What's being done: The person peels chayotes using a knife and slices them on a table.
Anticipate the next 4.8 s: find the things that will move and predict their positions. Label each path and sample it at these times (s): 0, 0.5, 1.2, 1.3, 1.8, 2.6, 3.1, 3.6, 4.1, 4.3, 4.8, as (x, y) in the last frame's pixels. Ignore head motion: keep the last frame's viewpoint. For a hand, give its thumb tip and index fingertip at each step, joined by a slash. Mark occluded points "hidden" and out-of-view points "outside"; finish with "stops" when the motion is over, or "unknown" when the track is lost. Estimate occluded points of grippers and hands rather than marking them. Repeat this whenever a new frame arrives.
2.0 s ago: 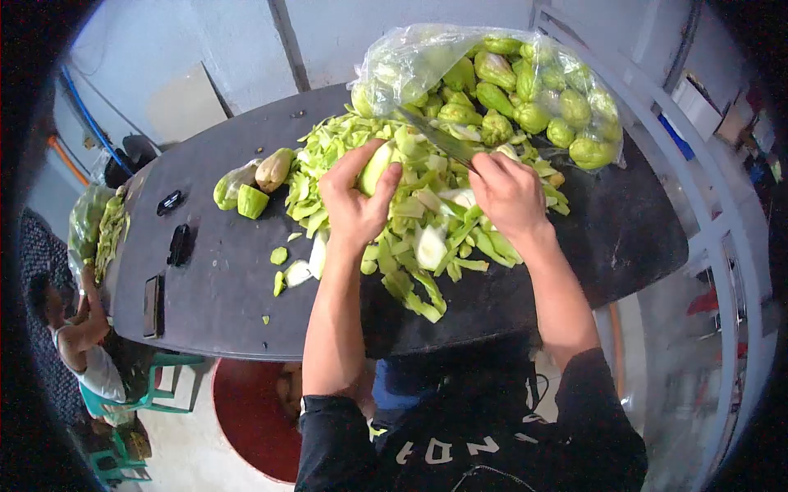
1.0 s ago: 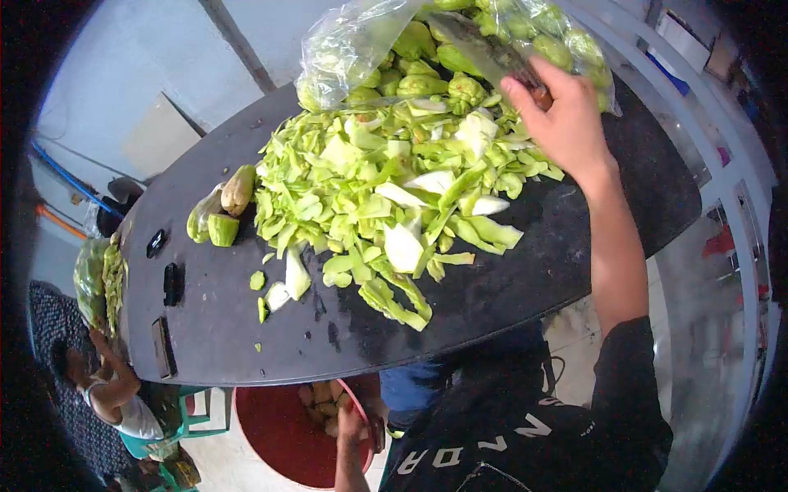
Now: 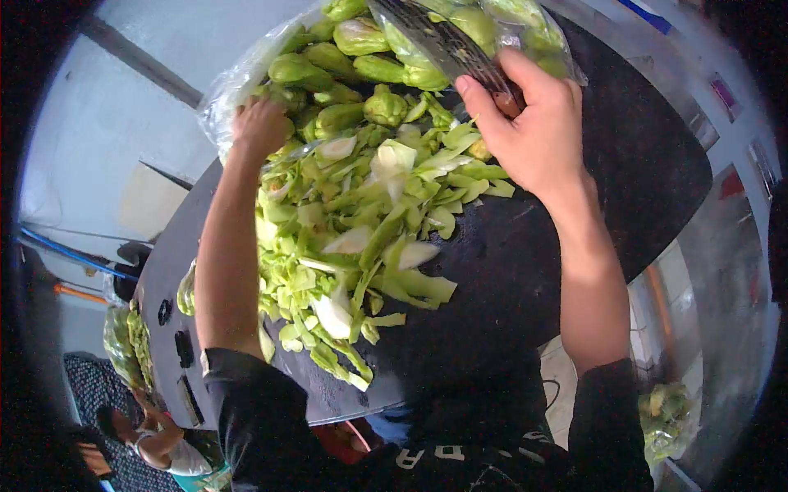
large striped-blade knife: (446, 49) (409, 75) (384, 109) (316, 176) (213, 329) (229, 234) (225, 338) (234, 300) (256, 208) (234, 269) (232, 353)
large green chayote: hidden hidden (274, 126) (257, 166) (207, 268) (219, 300) (208, 290) (207, 320) (187, 319) (224, 311) (227, 296)
left hand: (273, 126)/(281, 108) (260, 135)/(275, 98) (280, 155)/(262, 110) (276, 196)/(249, 147) (239, 299)/(200, 270) (218, 310)/(217, 271) (238, 320)/(196, 278) (232, 342)/(197, 284) (176, 342)/(176, 286) (232, 331)/(229, 281) (244, 306)/(210, 280)
right hand: (466, 82)/(494, 91) (440, 109)/(473, 117) (410, 146)/(426, 138) (381, 199)/(379, 193) (244, 334)/(232, 334) (274, 255)/(264, 255) (256, 337)/(241, 337) (262, 302)/(254, 300) (289, 224)/(290, 215) (274, 279)/(269, 280) (263, 351)/(252, 352)

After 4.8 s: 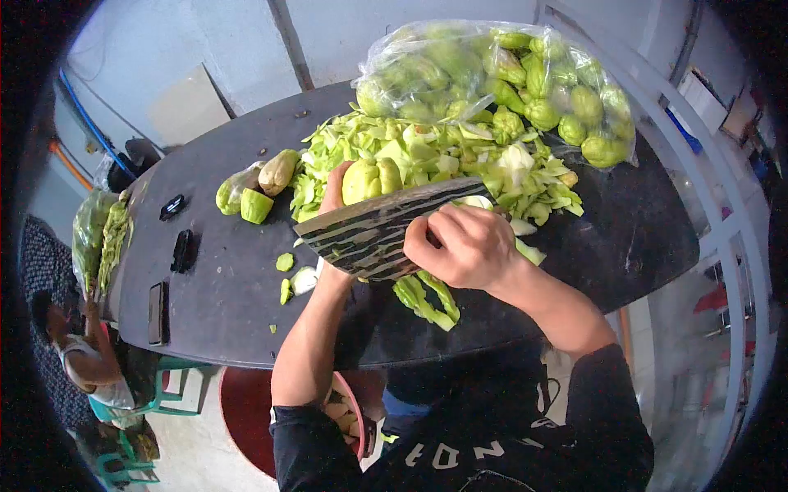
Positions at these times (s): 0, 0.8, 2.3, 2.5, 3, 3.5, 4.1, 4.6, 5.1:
large striped-blade knife: (382, 229) (418, 174) (388, 221) (363, 253) (362, 249) (389, 220) (393, 209) (408, 188) (424, 156)
large green chayote: (371, 183) (331, 216) (348, 189) (360, 199) (365, 200) (344, 193) (347, 217) (363, 217) (360, 206)
left hand: (389, 199)/(356, 162) (291, 228)/(365, 183) (327, 183)/(365, 179) (327, 182)/(360, 179) (327, 187)/(359, 185) (313, 181)/(349, 173) (320, 184)/(351, 175) (340, 187)/(362, 169) (325, 185)/(366, 170)
right hand: (429, 236)/(425, 230) (459, 194)/(464, 186) (428, 231)/(424, 222) (403, 261)/(402, 253) (401, 255)/(401, 250) (428, 229)/(425, 223) (429, 218)/(430, 216) (440, 199)/(443, 201) (460, 180)/(462, 171)

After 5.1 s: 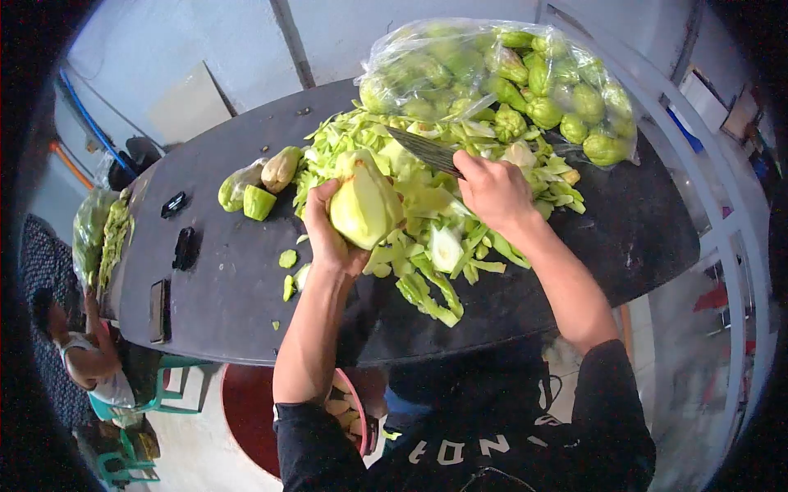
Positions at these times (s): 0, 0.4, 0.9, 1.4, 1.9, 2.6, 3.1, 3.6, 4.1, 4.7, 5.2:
large striped-blade knife: (428, 153) (391, 222) (376, 240) (377, 241) (387, 227) (392, 223) (405, 189) (413, 179) (403, 201) (395, 208) (408, 185)
large green chayote: (364, 202) (350, 189) (357, 195) (358, 196) (347, 192) (351, 189) (362, 217) (369, 216) (342, 200) (336, 199) (346, 209)
left hand: (330, 180)/(371, 166) (318, 182)/(357, 165) (320, 185)/(359, 167) (318, 187)/(359, 169) (310, 186)/(343, 162) (317, 186)/(355, 166) (331, 190)/(372, 167) (330, 188)/(375, 168) (311, 180)/(352, 159) (301, 189)/(344, 166) (294, 188)/(341, 158)
right hand: (464, 177)/(466, 167) (430, 228)/(431, 222) (424, 235)/(419, 235) (425, 238)/(423, 237) (430, 232)/(428, 228) (432, 230)/(433, 226) (441, 204)/(444, 204) (455, 192)/(451, 191) (443, 207)/(446, 206) (434, 217)/(437, 217) (444, 198)/(449, 199)

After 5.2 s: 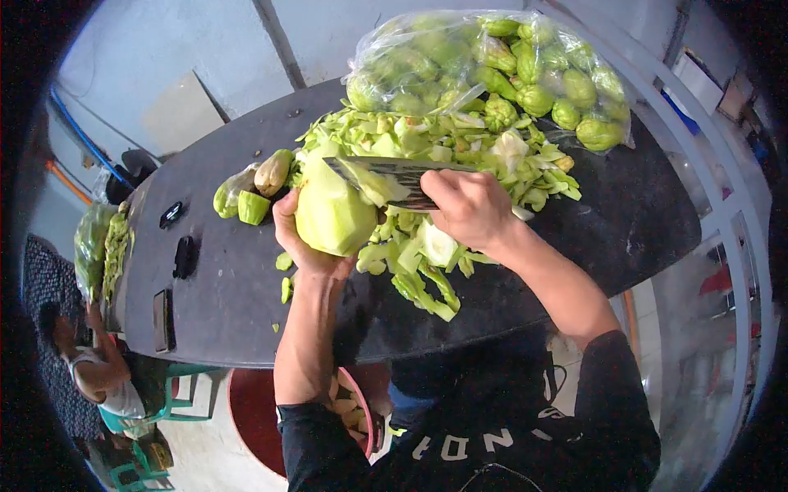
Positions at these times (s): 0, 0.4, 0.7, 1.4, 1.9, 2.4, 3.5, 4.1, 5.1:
large striped-blade knife: (394, 181) (413, 145) (386, 182) (368, 213) (368, 219) (383, 175) (381, 204) (386, 192) (365, 229)
large green chayote: (334, 209) (344, 200) (327, 195) (329, 177) (332, 172) (348, 205) (329, 187) (336, 198) (323, 189)
left hand: (281, 191)/(326, 158) (300, 186)/(357, 156) (289, 179)/(320, 160) (292, 190)/(323, 170) (297, 191)/(335, 169) (302, 197)/(347, 163) (294, 182)/(333, 159) (296, 182)/(334, 165) (277, 182)/(328, 162)
right hand: (432, 192)/(436, 192) (447, 175)/(447, 160) (431, 200)/(423, 185) (406, 223)/(406, 214) (409, 224)/(409, 218) (427, 193)/(424, 185) (424, 208)/(425, 207) (429, 201)/(432, 202) (413, 230)/(410, 223)

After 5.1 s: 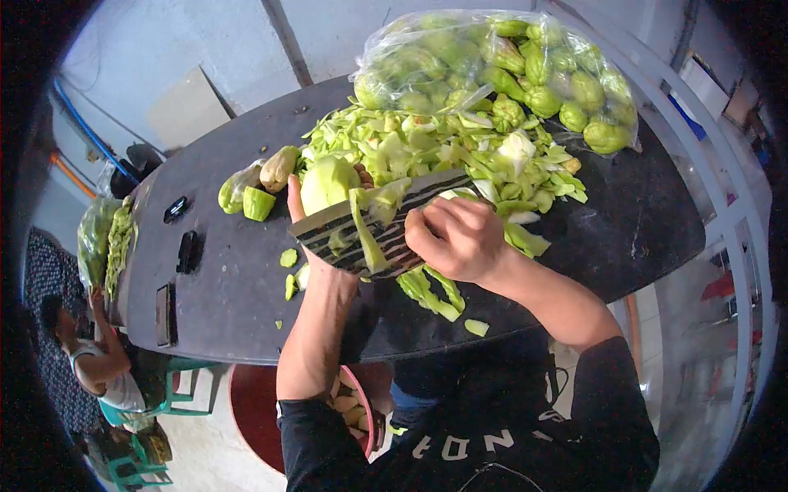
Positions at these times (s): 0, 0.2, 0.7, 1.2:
large striped-blade knife: (372, 228) (374, 224) (383, 208) (387, 182)
large green chayote: (330, 187) (335, 184) (322, 198) (348, 208)
left hand: (284, 178)/(336, 160) (287, 182)/(342, 161) (278, 189)/(323, 154) (301, 197)/(347, 166)
right hand: (420, 229)/(417, 222) (420, 227)/(419, 221) (427, 213)/(429, 210) (434, 202)/(435, 199)

